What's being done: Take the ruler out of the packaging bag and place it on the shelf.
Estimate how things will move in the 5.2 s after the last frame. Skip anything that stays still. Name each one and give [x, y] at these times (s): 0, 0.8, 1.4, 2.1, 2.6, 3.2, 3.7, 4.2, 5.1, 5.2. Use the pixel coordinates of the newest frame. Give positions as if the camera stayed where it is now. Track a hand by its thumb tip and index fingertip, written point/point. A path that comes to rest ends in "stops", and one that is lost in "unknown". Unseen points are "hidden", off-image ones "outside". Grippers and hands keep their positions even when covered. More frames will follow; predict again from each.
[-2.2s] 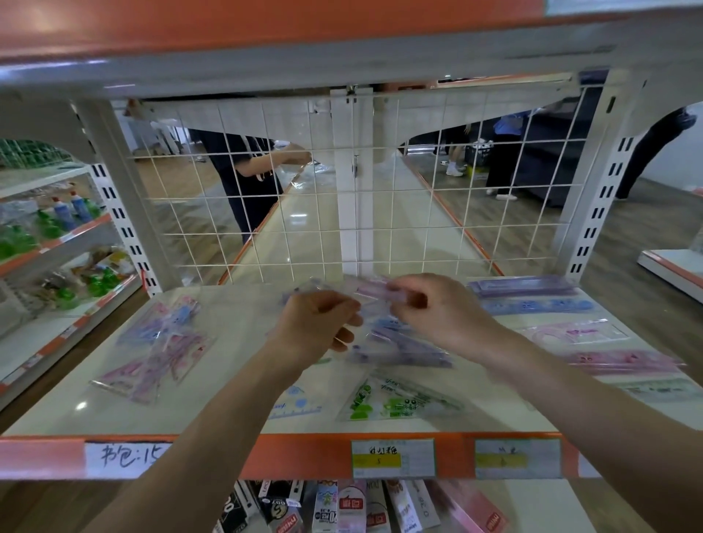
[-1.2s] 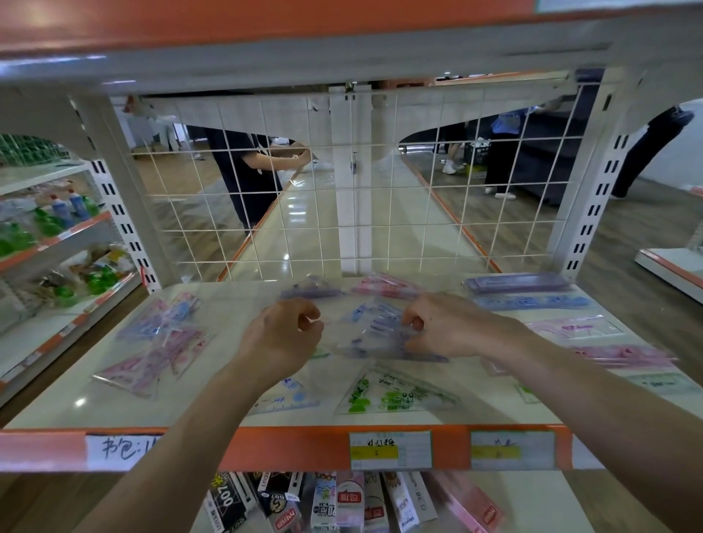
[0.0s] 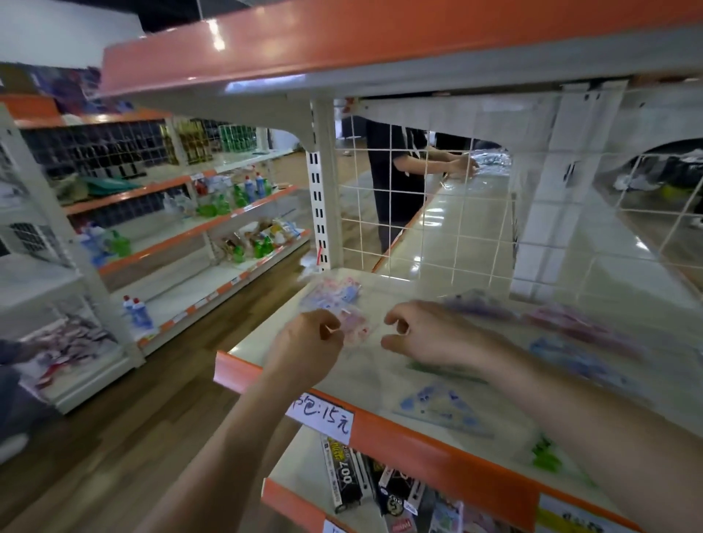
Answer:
clear long triangle ruler: hidden [326, 332] [341, 300] [282, 298] [278, 298] [270, 299] [259, 292] [363, 292] [507, 320] [499, 320]
pink patterned triangle ruler: [349, 323] [349, 323] [349, 323] [349, 323] [321, 334] [304, 332] [321, 333] [455, 318] [501, 311] [492, 312]
left hand: [338, 324]/[339, 317] [307, 324]/[311, 321] [306, 313]/[312, 314] [286, 305]/[294, 309] [284, 306]/[290, 311] [277, 306]/[283, 311] [265, 301]/[273, 302] [363, 300]/[365, 296] [523, 331]/[500, 319] [508, 329]/[493, 324]
right hand: [377, 335]/[381, 313] [325, 335]/[353, 307] [363, 289]/[361, 293] [331, 344]/[330, 327] [330, 347]/[336, 328] [300, 335]/[304, 326] [325, 306]/[322, 318] [457, 294]/[472, 316] [510, 309]/[502, 299] [501, 302]/[497, 302]

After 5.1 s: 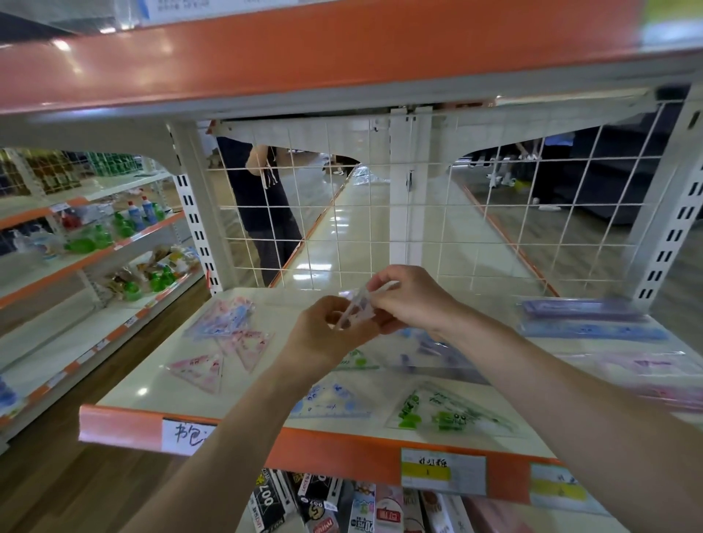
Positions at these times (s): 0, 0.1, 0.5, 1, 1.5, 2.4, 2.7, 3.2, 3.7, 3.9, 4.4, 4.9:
clear long triangle ruler: [349, 310] [346, 311] [305, 291] [289, 289] [269, 308] [346, 318] [365, 302] [409, 322] [432, 353] [434, 358] [442, 367] [442, 367]
pink patterned triangle ruler: [365, 302] [357, 305] [351, 297] [339, 297] [345, 317] [357, 330] stops
left hand: [379, 316]/[364, 310] [369, 317]/[359, 315] [334, 305]/[339, 312] [320, 302]/[324, 312] [284, 313]/[291, 315] [330, 304]/[332, 305] [340, 309]/[343, 308] [386, 322]/[392, 321] [360, 324]/[359, 316] [360, 326]/[360, 318] [317, 341]/[317, 332] [204, 351]/[210, 342]
right hand: [371, 299]/[364, 292] [363, 295]/[359, 295] [364, 309]/[358, 279] [344, 315]/[330, 259] [350, 330]/[348, 309] [350, 290]/[340, 295] [370, 297]/[368, 283] [411, 340]/[422, 321] [437, 364]/[464, 350] [439, 365]/[464, 353] [364, 340]/[366, 323] [257, 341]/[261, 336]

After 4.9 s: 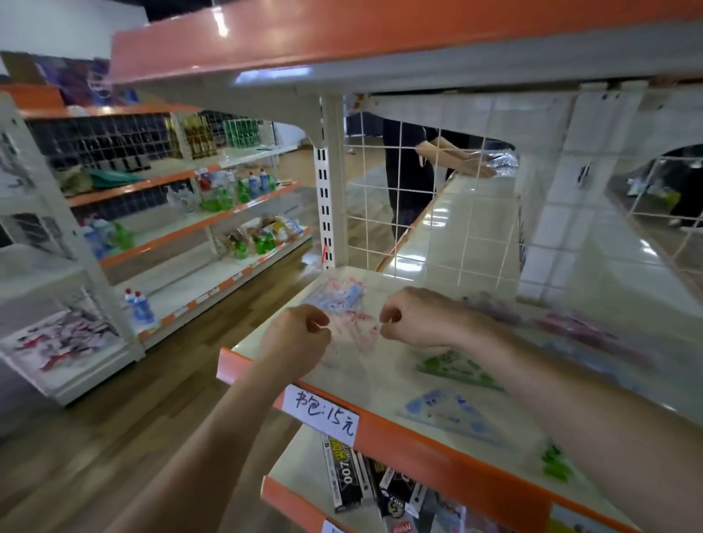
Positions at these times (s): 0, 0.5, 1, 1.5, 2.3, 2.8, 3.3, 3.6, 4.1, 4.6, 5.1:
blue patterned triangle ruler: [337, 296] [337, 296] [337, 296] [328, 306] [288, 307] [290, 307] [352, 304] [390, 319] [442, 315] [429, 336] [392, 329]
blue patterned triangle ruler: hidden hidden hidden hidden [338, 302] [329, 301] [421, 301] [480, 321] [483, 321] [466, 322] [446, 384]
left hand: [325, 325]/[329, 317] [303, 318]/[306, 312] [307, 311]/[311, 309] [300, 311]/[304, 311] [283, 299]/[287, 305] [284, 297]/[289, 304] [346, 290]/[350, 298] [377, 302]/[399, 295] [456, 311]/[449, 330] [436, 308]/[446, 327] [380, 302]/[399, 300]
right hand: [378, 327]/[379, 322] [335, 314]/[334, 291] [318, 304]/[339, 296] [331, 319]/[345, 308] [342, 315]/[339, 298] [351, 296]/[355, 303] [422, 273]/[430, 294] [481, 292]/[466, 297] [486, 301]/[487, 315] [455, 341]/[459, 292] [453, 413]/[460, 370]

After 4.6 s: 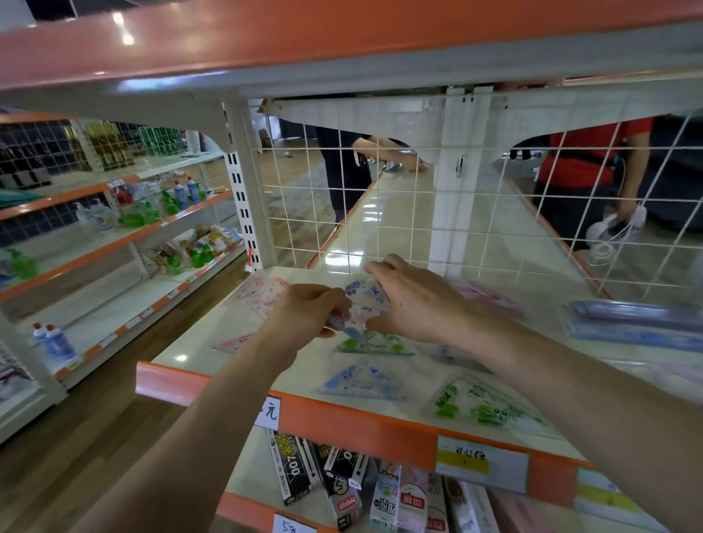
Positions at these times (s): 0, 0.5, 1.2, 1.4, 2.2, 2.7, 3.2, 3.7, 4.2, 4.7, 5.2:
blue patterned triangle ruler: [341, 318] [309, 317] [345, 332] [344, 330] [360, 380] [358, 378] [360, 387] stops
blue patterned triangle ruler: [366, 300] [356, 358] [360, 379] [360, 379] hidden hidden hidden hidden hidden hidden hidden
pink patterned triangle ruler: [232, 344] [232, 344] [232, 344] [232, 344] [232, 344] [232, 344] [232, 344] [233, 345] [237, 337] [225, 314] [183, 318]
pink patterned triangle ruler: [282, 327] [282, 327] [282, 327] [282, 327] [282, 327] [282, 327] [282, 327] [282, 327] [282, 327] [282, 327] [238, 329]
left hand: [343, 292]/[353, 307] [295, 293]/[313, 289] [354, 313]/[360, 308] [356, 316]/[352, 309] [343, 317]/[350, 317] [331, 316]/[339, 316] [237, 315]/[251, 311] [209, 322]/[223, 319] [221, 314]/[221, 302] [207, 310]/[198, 296] [166, 311]/[158, 294]
right hand: [362, 318]/[364, 276] [365, 382]/[374, 345] [370, 317]/[348, 302] [362, 328]/[351, 300] [353, 344]/[347, 321] [348, 394]/[342, 352] [298, 340]/[295, 328] [244, 357]/[249, 336] [239, 328]/[231, 313] [227, 292]/[238, 304] [228, 291]/[245, 282]

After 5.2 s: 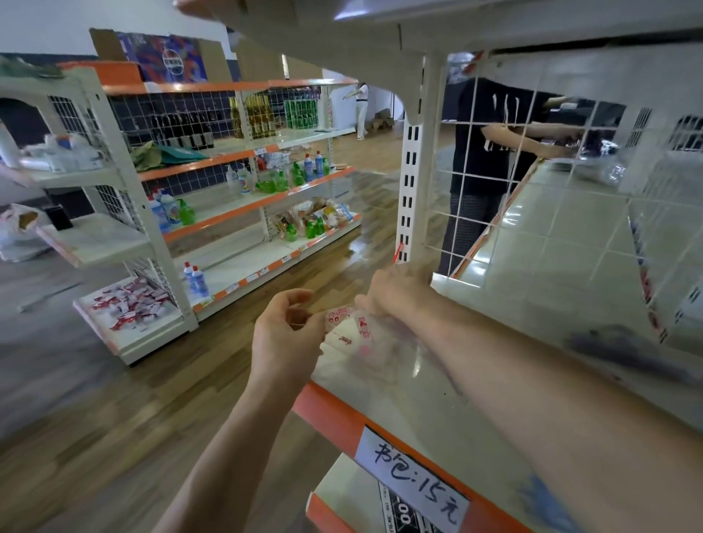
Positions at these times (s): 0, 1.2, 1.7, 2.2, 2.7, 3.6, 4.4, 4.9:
pink patterned triangle ruler: [345, 333] [444, 338] [679, 435] [687, 412] [603, 377] [683, 385] [653, 376] [619, 384]
pink patterned triangle ruler: [379, 341] [455, 337] [625, 374] [668, 358] [616, 377] [634, 404] [634, 404] hidden
left hand: [320, 312]/[314, 289] [400, 313]/[394, 298] [555, 361]/[575, 363] [574, 369]/[588, 369] [530, 346]/[534, 330] [585, 358]/[600, 357] [529, 343]/[532, 334] [497, 338]/[500, 329]
right hand: [372, 291]/[390, 283] [424, 302]/[417, 297] [606, 340]/[584, 318] [652, 374]/[650, 296] [596, 394]/[607, 366] [663, 363]/[637, 311] [635, 398]/[647, 366] [623, 402]/[611, 366]

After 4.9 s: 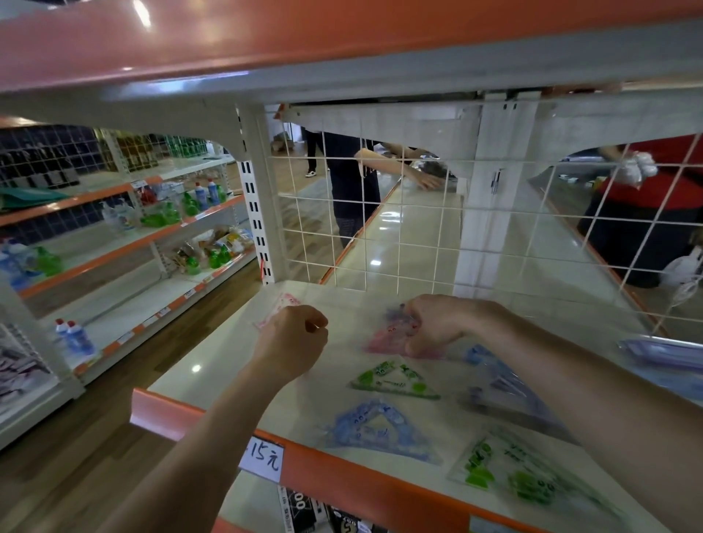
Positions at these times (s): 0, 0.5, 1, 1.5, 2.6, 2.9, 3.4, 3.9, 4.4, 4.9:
pink patterned triangle ruler: [286, 334] [286, 334] [286, 334] [254, 338] [312, 323] [373, 327] [391, 334] [387, 326] [398, 333] [402, 346]
pink patterned triangle ruler: hidden hidden [282, 330] [282, 330] [290, 305] [342, 309] [352, 326] [345, 324] [348, 324] [370, 322]
left hand: [321, 322]/[327, 315] [322, 322]/[330, 318] [278, 327]/[286, 321] [238, 342]/[247, 337] [279, 314]/[284, 315] [340, 320]/[344, 319] [356, 336]/[356, 328] [347, 332]/[353, 325] [344, 334]/[344, 315] [352, 322]/[359, 322]
right hand: [406, 348]/[406, 326] [405, 351]/[406, 319] [365, 328]/[366, 312] [280, 358]/[306, 333] [327, 305]/[319, 310] [394, 330]/[375, 318] [401, 324]/[391, 307] [386, 341]/[400, 318] [408, 343]/[405, 321] [388, 325]/[373, 290]

